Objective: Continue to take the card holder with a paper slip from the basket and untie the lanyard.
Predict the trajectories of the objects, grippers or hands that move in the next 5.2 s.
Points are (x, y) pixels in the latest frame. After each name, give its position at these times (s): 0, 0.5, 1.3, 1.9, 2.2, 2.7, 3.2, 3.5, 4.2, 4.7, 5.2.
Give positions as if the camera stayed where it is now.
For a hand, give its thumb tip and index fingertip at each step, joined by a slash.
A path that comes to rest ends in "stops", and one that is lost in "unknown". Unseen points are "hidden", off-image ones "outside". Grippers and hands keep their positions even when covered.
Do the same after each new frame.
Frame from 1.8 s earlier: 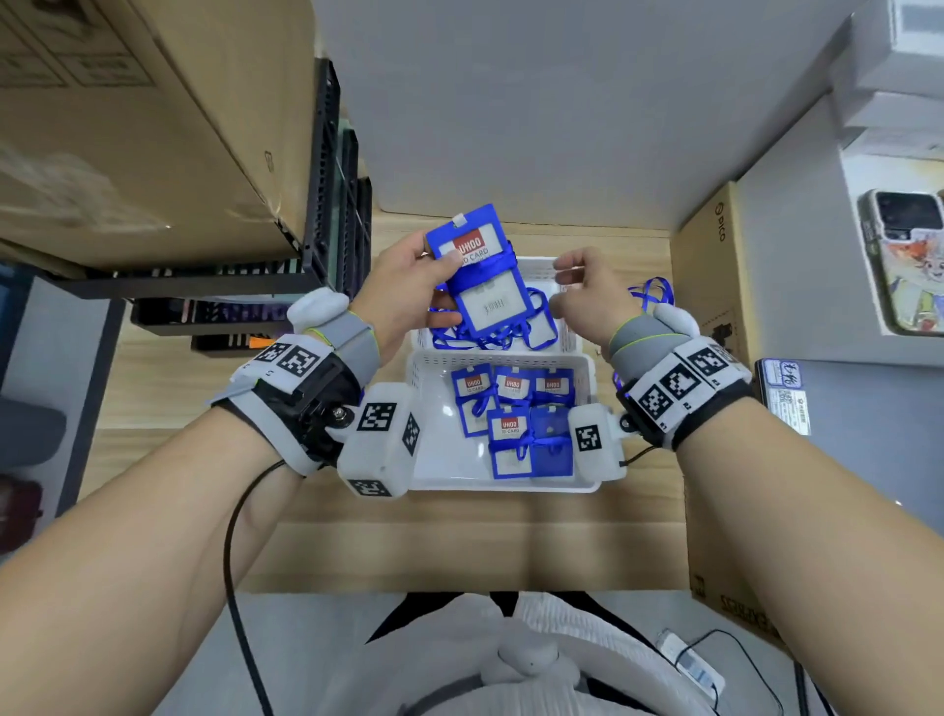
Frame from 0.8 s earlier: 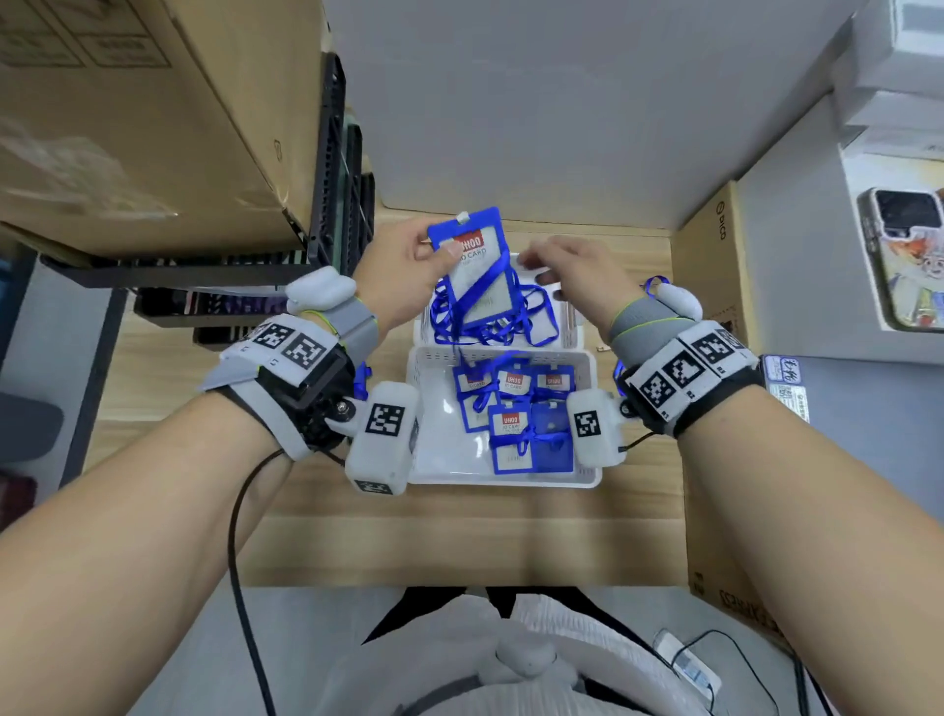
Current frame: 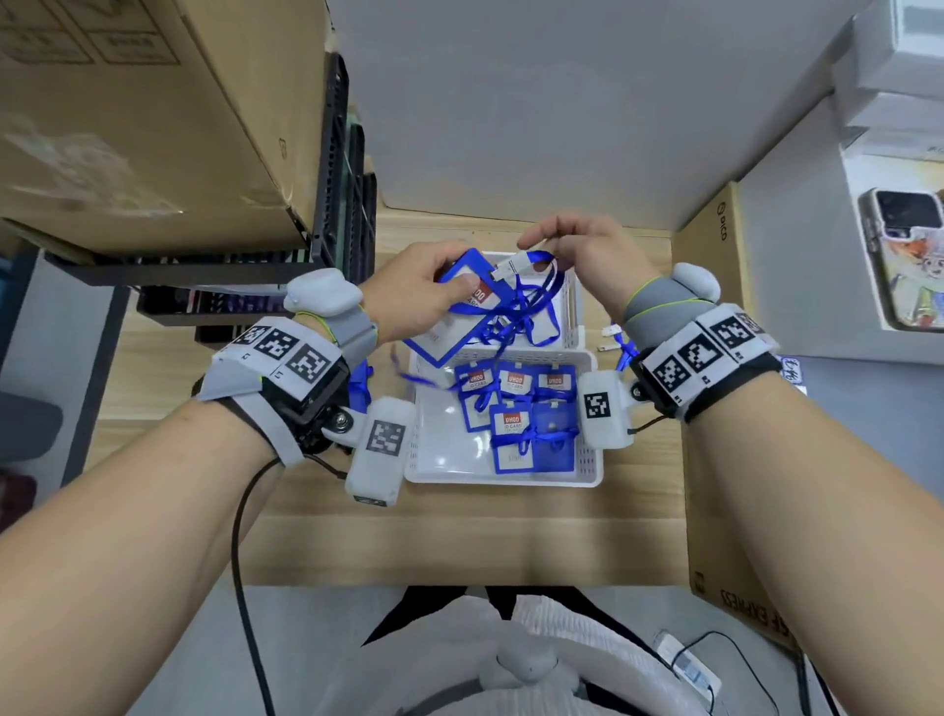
blue card holder with paper slip: (454, 307) (461, 302) (458, 258) (436, 304) (440, 310) (454, 281) (431, 329) (454, 338) (490, 338) (483, 373) (468, 364)
blue lanyard with white clip: (516, 295) (516, 320) (533, 310) (543, 349) (532, 348) (524, 357) (531, 345) (532, 343) (712, 270) (652, 303) (653, 290)
left hand: (478, 277)/(487, 277) (465, 293)/(476, 278) (452, 252)/(450, 246) (470, 289)/(462, 280) (480, 286)/(471, 290) (479, 284)/(470, 289) (469, 293)/(477, 272) (498, 281)/(487, 305) (527, 293)/(526, 293) (493, 345)/(490, 325) (476, 349)/(480, 353)
right hand: (552, 252)/(522, 251) (501, 265)/(496, 268) (501, 319)/(518, 306) (495, 258)/(497, 277) (495, 254)/(500, 276) (496, 256)/(504, 288) (514, 256)/(513, 280) (506, 264)/(507, 288) (684, 172)/(690, 191) (633, 324)/(635, 332) (558, 288)/(551, 294)

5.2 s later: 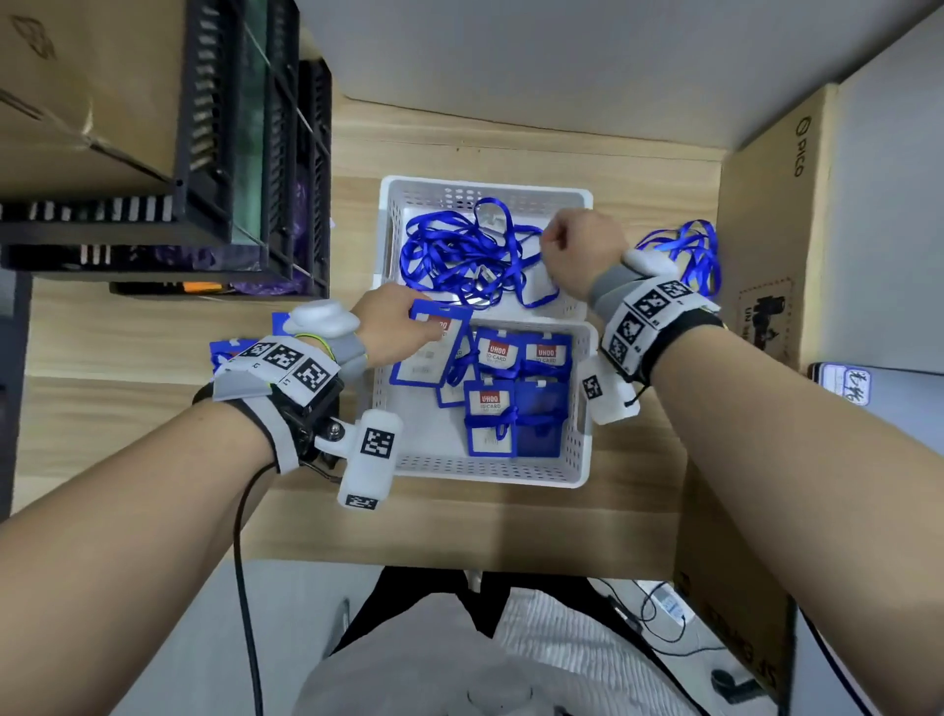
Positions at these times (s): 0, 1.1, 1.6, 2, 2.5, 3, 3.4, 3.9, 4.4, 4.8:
blue card holder with paper slip: (429, 345) (388, 302) (386, 275) (365, 289) (361, 286) (346, 278) (358, 280) (341, 287) (350, 264) (353, 207)
blue lanyard with white clip: (519, 254) (542, 139) (587, 302) (562, 326) (550, 330) (545, 315) (535, 317) (502, 308) (501, 308) (446, 334)
left hand: (440, 326)/(444, 331) (419, 262)/(418, 267) (411, 247)/(420, 239) (394, 268)/(414, 251) (392, 258)/(421, 234) (386, 246)/(401, 237) (393, 250)/(409, 232) (393, 259)/(390, 259) (368, 182)/(415, 203) (347, 131)/(380, 128)
right hand: (557, 240)/(547, 248) outside (448, 185)/(477, 200) (396, 217)/(435, 229) (390, 216)/(422, 241) (413, 235)/(421, 228) (423, 228)/(433, 227) (420, 234)/(440, 239) (454, 154)/(455, 193) (401, 236)/(397, 247)

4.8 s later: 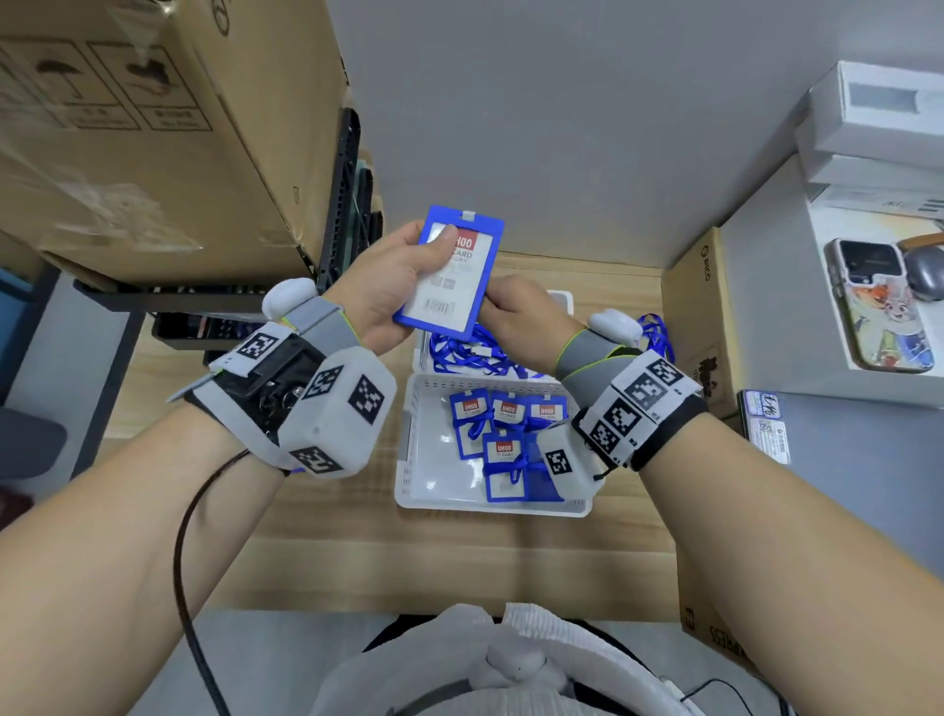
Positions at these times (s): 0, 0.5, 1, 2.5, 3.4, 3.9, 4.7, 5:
blue card holder with paper slip: (450, 273) (442, 255) (410, 267) (487, 325) (472, 255) (467, 275) (450, 273) (453, 276)
blue lanyard with white clip: (494, 351) (502, 362) (475, 311) (477, 311) (456, 255) (463, 261) (455, 273) (457, 276)
left hand: (457, 234)/(466, 236) (447, 232)/(462, 242) (411, 268)/(406, 267) (478, 325)/(490, 313) (450, 268)/(449, 262) (465, 285)/(458, 274) (462, 282)/(427, 273) (465, 278)/(433, 277)
right hand: (468, 294)/(460, 305) (461, 278)/(480, 317) (488, 295)/(494, 326) (480, 256)/(492, 288) (449, 295)/(466, 306) (459, 284)/(484, 285) (473, 291)/(466, 276) (478, 287)/(480, 291)

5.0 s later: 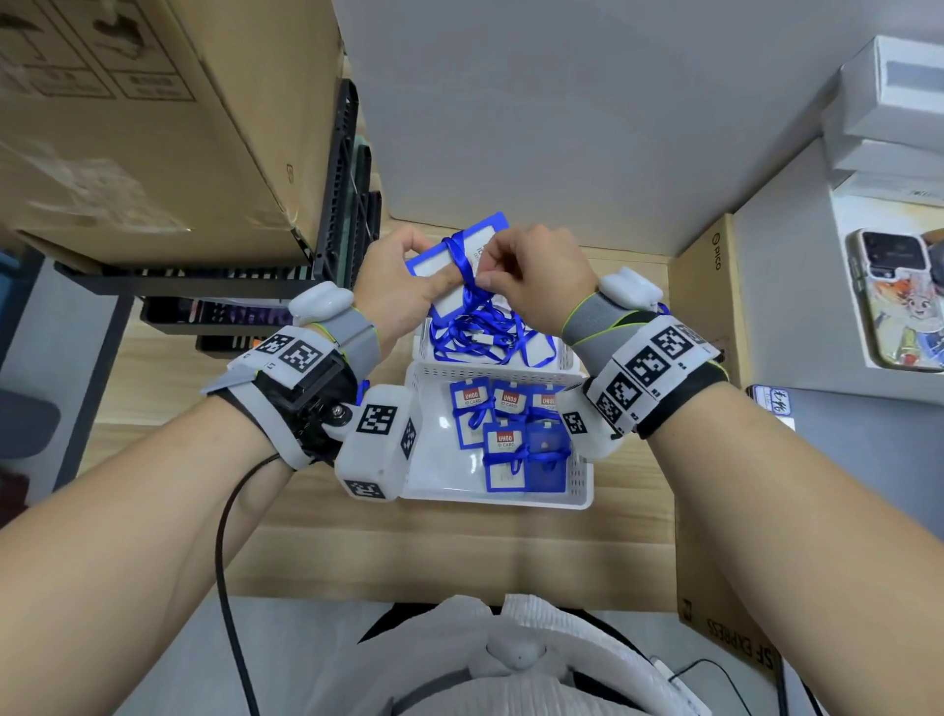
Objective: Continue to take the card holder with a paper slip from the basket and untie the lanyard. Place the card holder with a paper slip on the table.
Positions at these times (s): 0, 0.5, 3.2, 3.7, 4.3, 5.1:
blue card holder with paper slip: (457, 263) (466, 280) (324, 389) (352, 386) stops
blue lanyard with white clip: (462, 263) (484, 271) hidden (345, 387) (345, 387) hidden
blue card holder with paper slip: (504, 456) (504, 456) (504, 456) (502, 456) (490, 410) (495, 304)
blue lanyard with white clip: (506, 458) (506, 458) (506, 458) (504, 457) (490, 422) (505, 304)
left hand: (470, 265)/(436, 264) (474, 276)/(453, 265) (378, 399)/(368, 404) (454, 400)/(457, 396) (492, 394)/(477, 394) (489, 283)/(491, 281)
right hand: (483, 275)/(486, 279) (517, 263)/(510, 260) (469, 346)/(475, 350) (500, 431)/(503, 410) (497, 399)/(509, 389) (500, 310)/(519, 288)

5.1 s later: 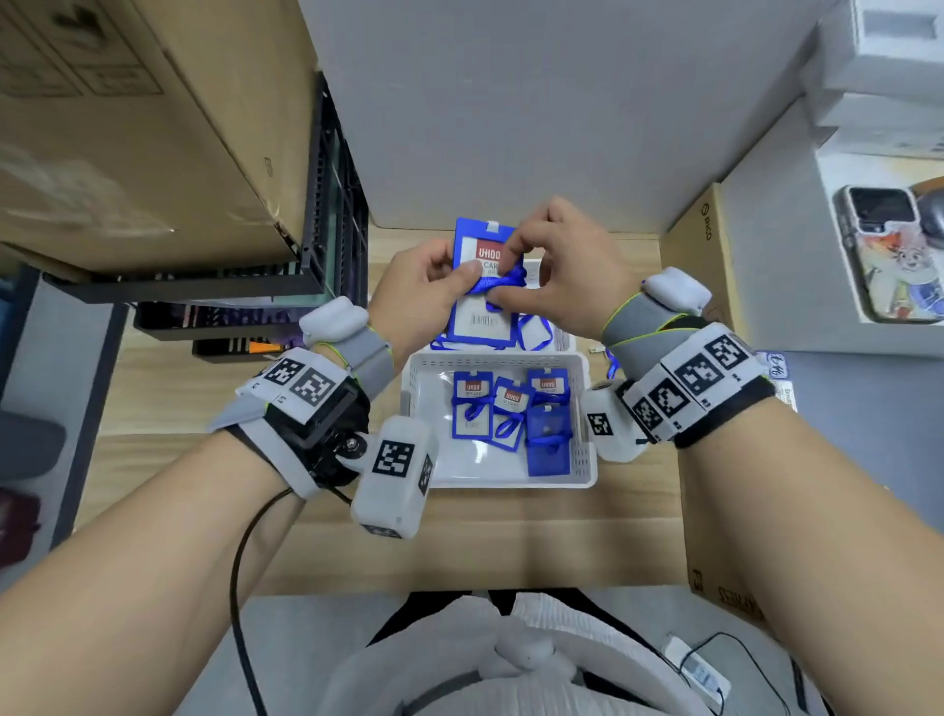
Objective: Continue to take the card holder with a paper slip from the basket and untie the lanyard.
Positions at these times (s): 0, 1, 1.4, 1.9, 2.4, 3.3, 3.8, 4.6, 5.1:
blue card holder with paper slip: (484, 283) (490, 269) (492, 265) (484, 255) (479, 278) (441, 310) (435, 329) (427, 310) (422, 309)
blue lanyard with white clip: (494, 282) (493, 259) (498, 253) (484, 242) (482, 269) (478, 301) (475, 338) (509, 364) (522, 352)
left hand: (477, 263)/(479, 262) (491, 275)/(490, 265) (494, 263)/(494, 255) (471, 252)/(472, 243) (463, 270)/(462, 232) (443, 289)/(454, 273) (473, 317)/(476, 307) (458, 290)/(449, 289) (478, 298)/(462, 300)
right hand: (489, 290)/(507, 267) (505, 276)/(511, 263) (515, 270)/(517, 254) (514, 254)/(536, 261) (553, 247)/(535, 240) (567, 331)/(552, 322) (466, 328)/(474, 321) (477, 300)/(493, 323) (490, 275)/(488, 294)

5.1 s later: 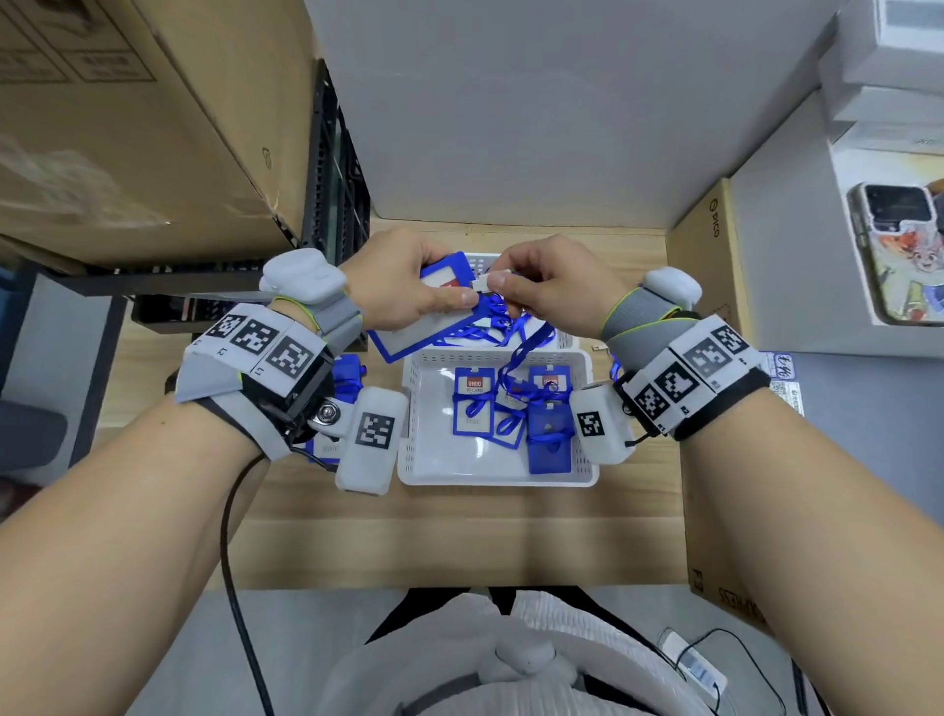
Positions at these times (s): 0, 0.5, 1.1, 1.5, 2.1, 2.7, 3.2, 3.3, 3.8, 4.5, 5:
blue card holder with paper slip: (423, 307) (445, 273) (439, 309) (415, 338) (426, 346) (467, 355) (467, 343) (458, 345) (437, 357) (434, 345) (457, 286)
blue lanyard with white clip: (525, 351) (537, 355) (535, 359) (543, 349) (654, 288) (639, 329) (632, 308) (639, 296) stops
blue lanyard with white clip: hidden hidden hidden hidden hidden hidden hidden hidden (476, 316) (508, 292) (577, 209)
left hand: (481, 295)/(464, 297) (476, 282)/(461, 282) (477, 292)/(481, 274) (461, 291)/(471, 295) (483, 301)/(484, 303) (494, 320)/(503, 306) (471, 323)/(470, 303) (466, 319)/(467, 313) (441, 331)/(431, 321) (437, 316)/(436, 313) (467, 250)/(464, 251)
right hand: (494, 272)/(491, 291) (495, 261)/(499, 298) (487, 277)/(502, 303) (492, 260)/(516, 295) (654, 149)/(667, 165) (617, 297)/(634, 310) (610, 320)/(623, 322) (591, 304)/(594, 296) (495, 328)/(481, 317) (499, 257)/(508, 259) (591, 118)/(595, 118)

